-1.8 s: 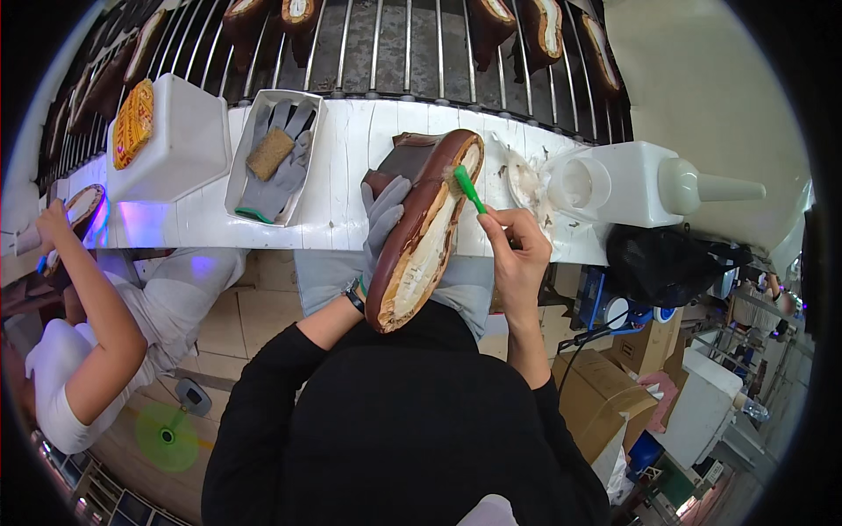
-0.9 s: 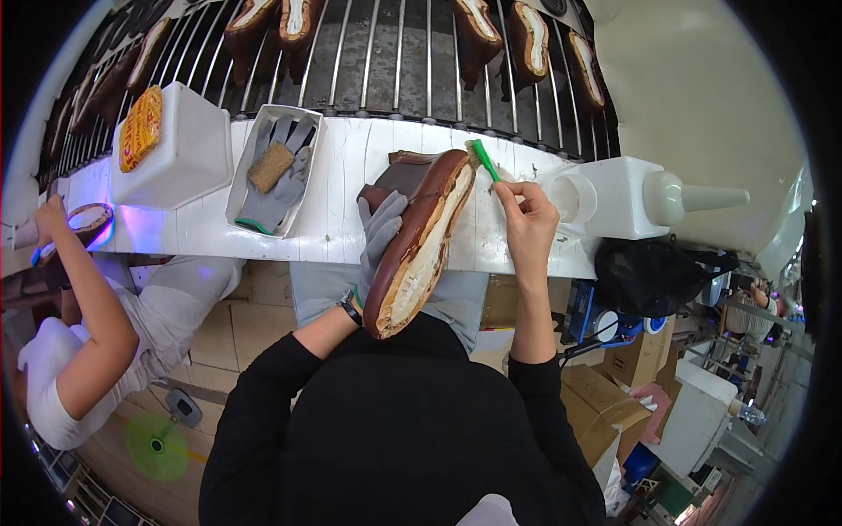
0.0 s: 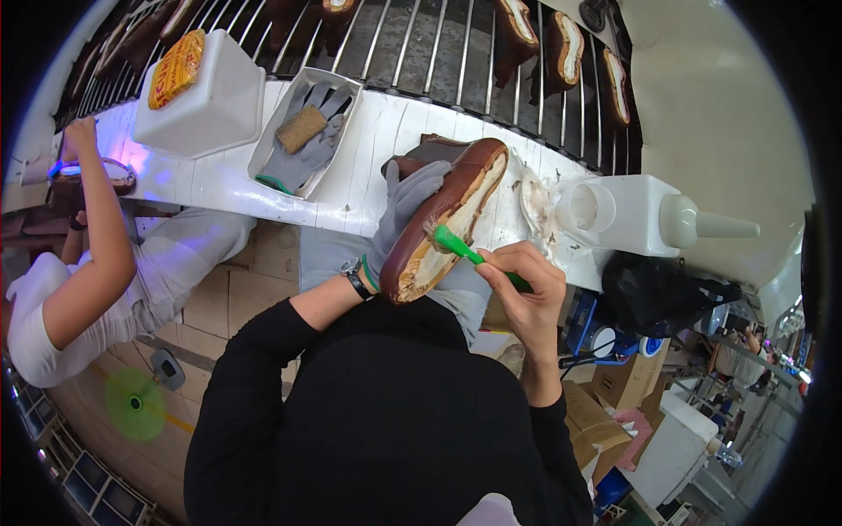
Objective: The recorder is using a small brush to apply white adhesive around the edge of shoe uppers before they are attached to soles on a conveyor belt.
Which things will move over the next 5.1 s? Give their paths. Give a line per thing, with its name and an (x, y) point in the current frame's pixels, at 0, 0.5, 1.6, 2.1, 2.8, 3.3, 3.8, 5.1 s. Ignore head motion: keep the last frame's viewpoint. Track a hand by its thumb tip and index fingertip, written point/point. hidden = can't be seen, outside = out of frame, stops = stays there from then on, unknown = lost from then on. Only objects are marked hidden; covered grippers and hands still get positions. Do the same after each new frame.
green toothbrush: (471, 255) (488, 240) (492, 267) (526, 184) (540, 134) (585, 228) (573, 229) (592, 123)
brown leather boot upper: (441, 218) (439, 217) (444, 233) (474, 182) (477, 152) (439, 151) (394, 171) (487, 211)
left hand: (447, 245)/(435, 191) (445, 239)/(439, 189) (460, 258)/(468, 188) (436, 237)/(488, 183) (440, 174)/(484, 147) (414, 129)/(430, 121) (386, 146)/(421, 149) (501, 210)/(494, 135)
right hand: (478, 268)/(483, 257) (491, 258)/(498, 248) (498, 276)/(504, 268) (545, 202)/(554, 188) (556, 157)/(569, 155) (587, 244)/(591, 247) (577, 236)/(567, 233) (607, 144)/(606, 150)

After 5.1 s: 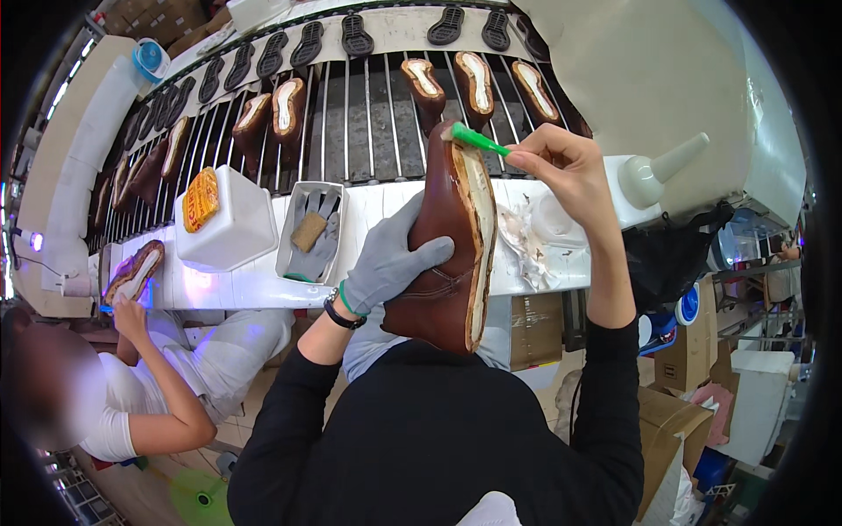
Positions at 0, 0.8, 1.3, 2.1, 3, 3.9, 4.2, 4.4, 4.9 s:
green toothbrush: (493, 146) (495, 308) (497, 309) (491, 288) (492, 272) (511, 252) (494, 260) (488, 251) (494, 265)
brown leather boot upper: (447, 247) (437, 243) (431, 243) (437, 277) (434, 311) (436, 263) (432, 261) (427, 258) (421, 249)
left hand: (450, 242)/(437, 190) (419, 207)/(435, 192) (416, 199)/(431, 193) (434, 213)/(461, 227) (492, 326)/(502, 297) (419, 195)/(448, 207) (415, 194)/(441, 205) (403, 192)/(431, 203) (389, 187)/(417, 197)
right hand: (511, 156)/(515, 160) (509, 295)/(510, 283) (508, 297)/(510, 288) (504, 291)/(503, 276) (497, 271)/(499, 260) (516, 251)/(516, 235) (506, 264)/(505, 247) (501, 254)/(504, 241) (505, 268)/(508, 257)

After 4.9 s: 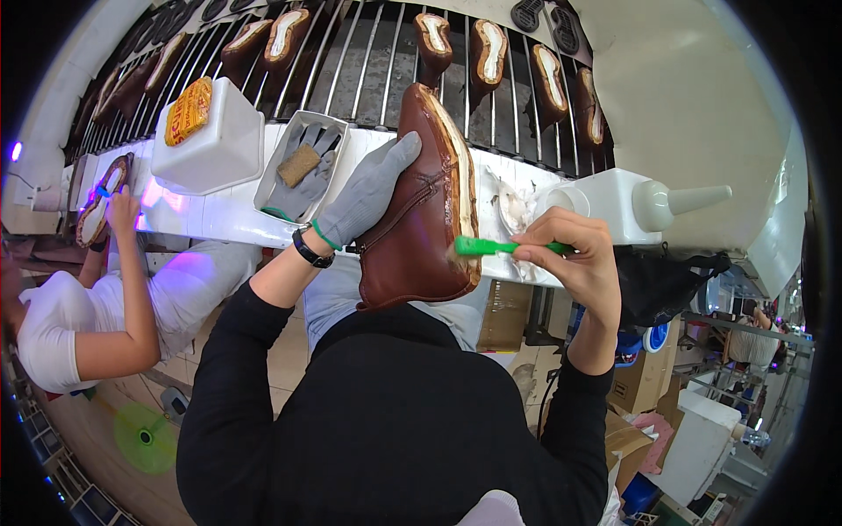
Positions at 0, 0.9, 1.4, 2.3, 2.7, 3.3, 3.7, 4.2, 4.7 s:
green toothbrush: (505, 247) (581, 164) (470, 188) (395, 270) (389, 282) (557, 238) (534, 216) (571, 210) (555, 215)
brown leather boot upper: (425, 210) (379, 185) (391, 219) (393, 221) (391, 217) (409, 198) (408, 194) (350, 122) (328, 38)
left hand: (409, 135)/(432, 154) (392, 197)/(384, 165) (395, 239)/(366, 197) (378, 244)/(368, 212) (387, 219)/(388, 184) (414, 225)/(386, 158) (388, 256)/(399, 183) (329, 146)/(349, 125) (317, 75)/(282, 67)
right hand: (516, 253)/(521, 242) (565, 187)/(567, 175) (472, 208)/(475, 200) (417, 278)/(416, 265) (418, 285)/(415, 270) (536, 264)/(541, 254) (520, 243)/(525, 232) (554, 236)/(554, 227) (541, 240)/(541, 232)

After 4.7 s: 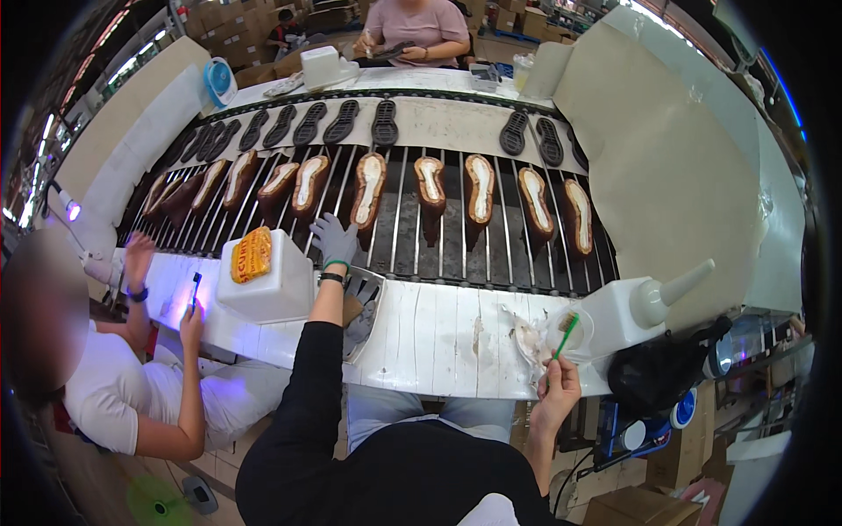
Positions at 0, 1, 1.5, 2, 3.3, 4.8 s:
green toothbrush: (564, 338) (501, 353) (497, 351) (542, 336) (576, 348) (502, 326)
brown leather boot upper: (479, 193) (467, 200) (482, 193) (458, 282) (417, 364) (455, 377)
left hand: (357, 224)/(326, 213) (454, 155)/(453, 170) (478, 147)/(478, 161) (477, 219)/(479, 212) (435, 387)/(420, 352) (460, 387)/(441, 361)
right hand: (554, 361)/(553, 355) (505, 365)/(510, 359) (499, 364)/(506, 358) (535, 357)/(537, 352) (580, 361)/(575, 364) (510, 342)/(515, 344)

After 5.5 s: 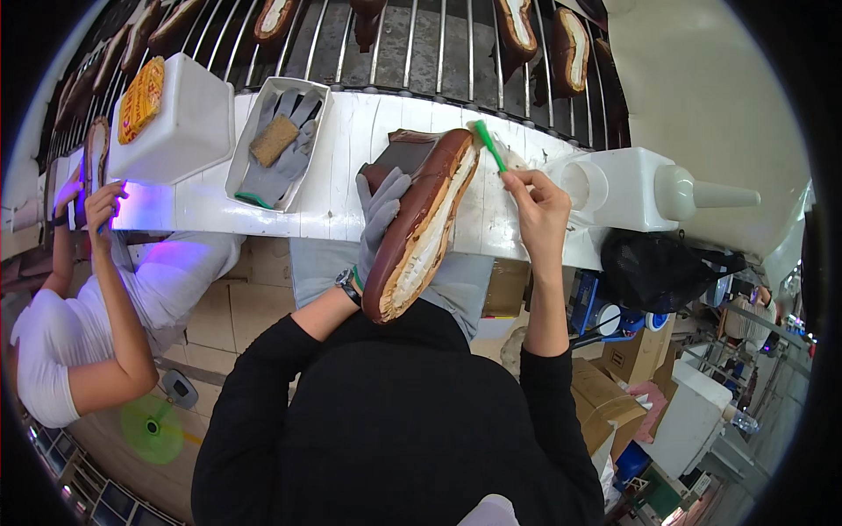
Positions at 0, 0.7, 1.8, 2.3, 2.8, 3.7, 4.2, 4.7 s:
green toothbrush: (495, 153) (457, 267) (518, 168) (550, 130) (549, 99) (580, 208) (572, 216) (544, 201)
brown leather boot upper: (418, 224) (427, 216) (465, 187) (465, 173) (455, 166) (406, 149) (374, 182) (457, 203)
left hand: (432, 238)/(403, 198) (435, 231)/(413, 178) (422, 238)/(468, 193) (422, 203)/(475, 165) (406, 193)/(465, 147) (375, 141)/(398, 123) (339, 143)/(395, 146) (443, 148)/(456, 136)
right hand: (505, 178)/(506, 182) (469, 278)/(471, 267) (547, 189)/(559, 177) (573, 166)/(582, 155) (567, 134)/(577, 127) (585, 227)/(592, 224) (578, 224)/(567, 223) (559, 215)/(563, 202)

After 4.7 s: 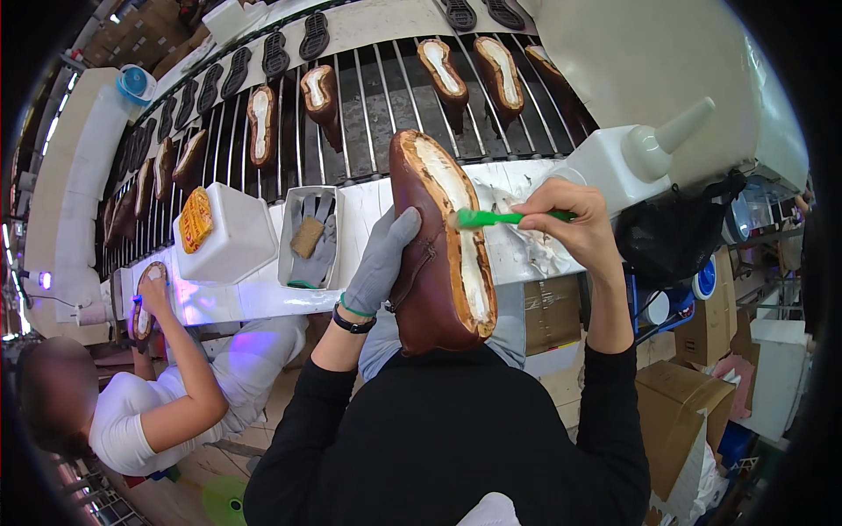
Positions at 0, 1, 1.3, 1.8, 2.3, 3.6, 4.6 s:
green toothbrush: (505, 218) (493, 190) (500, 231) (492, 224) (511, 284) (506, 253) (510, 263)
brown leather boot upper: (441, 246) (446, 253) (438, 246) (435, 235) (438, 250) (451, 301) (443, 266)
left hand: (408, 209)/(428, 195) (440, 238)/(439, 203) (420, 223)/(429, 196) (407, 205)/(422, 187) (419, 199)/(442, 203) (505, 289)/(519, 267) (439, 202)/(465, 215)
right hand: (523, 224)/(521, 212) (513, 192)/(521, 185) (519, 237)/(518, 223) (516, 235)/(519, 225) (527, 286)/(523, 270) (515, 254)/(513, 241) (525, 264)/(525, 252)

